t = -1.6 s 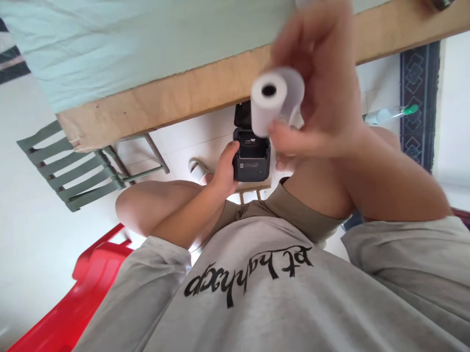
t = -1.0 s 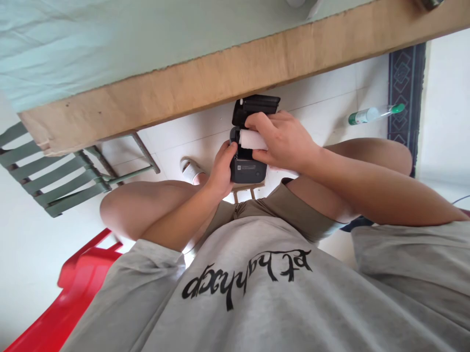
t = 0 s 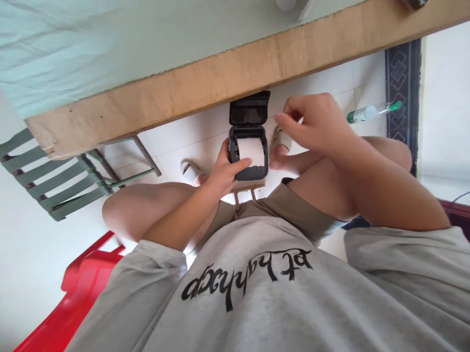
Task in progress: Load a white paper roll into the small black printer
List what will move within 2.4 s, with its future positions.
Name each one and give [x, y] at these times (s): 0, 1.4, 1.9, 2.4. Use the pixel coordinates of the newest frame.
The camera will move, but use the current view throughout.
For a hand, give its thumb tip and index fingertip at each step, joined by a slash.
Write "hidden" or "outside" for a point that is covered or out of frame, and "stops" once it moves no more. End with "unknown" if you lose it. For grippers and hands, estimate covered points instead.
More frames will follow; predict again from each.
white paper roll with narrow core: [250, 149] [255, 168] [262, 169] [263, 153]
left hand: [255, 156]/[239, 140] [239, 137]/[244, 141] [237, 137]/[243, 145] [240, 137]/[247, 147]
right hand: [271, 120]/[284, 126] [250, 157]/[244, 127] [255, 162]/[242, 125] [263, 138]/[244, 125]

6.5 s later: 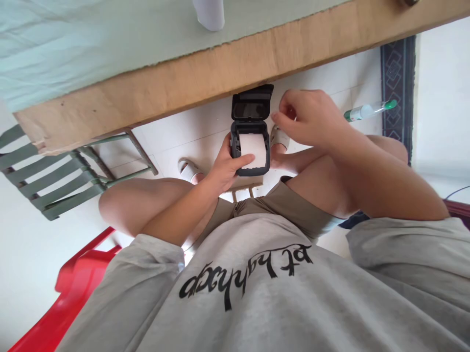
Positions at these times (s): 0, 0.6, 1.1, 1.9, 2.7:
white paper roll with wide core: [252, 147] [254, 163] [248, 168] [249, 168] [254, 151]
left hand: [259, 154]/[243, 135] [254, 150]/[244, 135] [249, 144]/[243, 137] [230, 134]/[244, 141] [241, 135]/[248, 142]
right hand: [271, 117]/[279, 117] [258, 131]/[252, 113] [250, 156]/[242, 125] [251, 160]/[236, 126] [263, 123]/[248, 115]

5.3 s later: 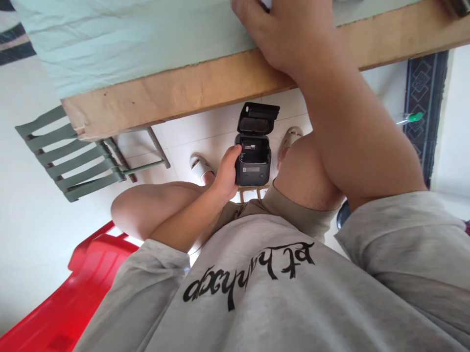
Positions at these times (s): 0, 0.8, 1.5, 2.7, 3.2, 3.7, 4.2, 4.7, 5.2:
small black printer: [253, 161] [269, 157] [275, 152] [282, 149] [276, 151] [275, 149] [276, 151] stops
white paper roll with narrow core: hidden [276, 132] [271, 144] [280, 162] [273, 166] [274, 162] [275, 163] [272, 160] [272, 142]
left hand: [239, 143]/[245, 150] [260, 130]/[266, 143] [266, 129]/[265, 141] [292, 162]/[272, 136] [283, 141]/[271, 138] [256, 131]/[268, 136] [262, 125]/[264, 138] [259, 128]/[268, 136] [265, 127]/[264, 141]
right hand: outside [272, 138]/[265, 126] [276, 142]/[276, 144] [306, 103]/[299, 107] [275, 152]/[268, 123] [279, 147]/[268, 120] [278, 155]/[265, 121] [283, 148]/[268, 119] [284, 137]/[279, 142]

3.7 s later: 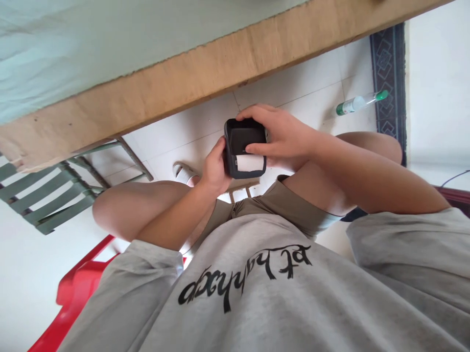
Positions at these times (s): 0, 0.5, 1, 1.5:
white paper roll with narrow core: [250, 162] [250, 163] [246, 161] [245, 142]
right hand: [247, 147]/[233, 122] [248, 155]/[231, 123] [251, 148]/[231, 121] [252, 136]/[251, 141]

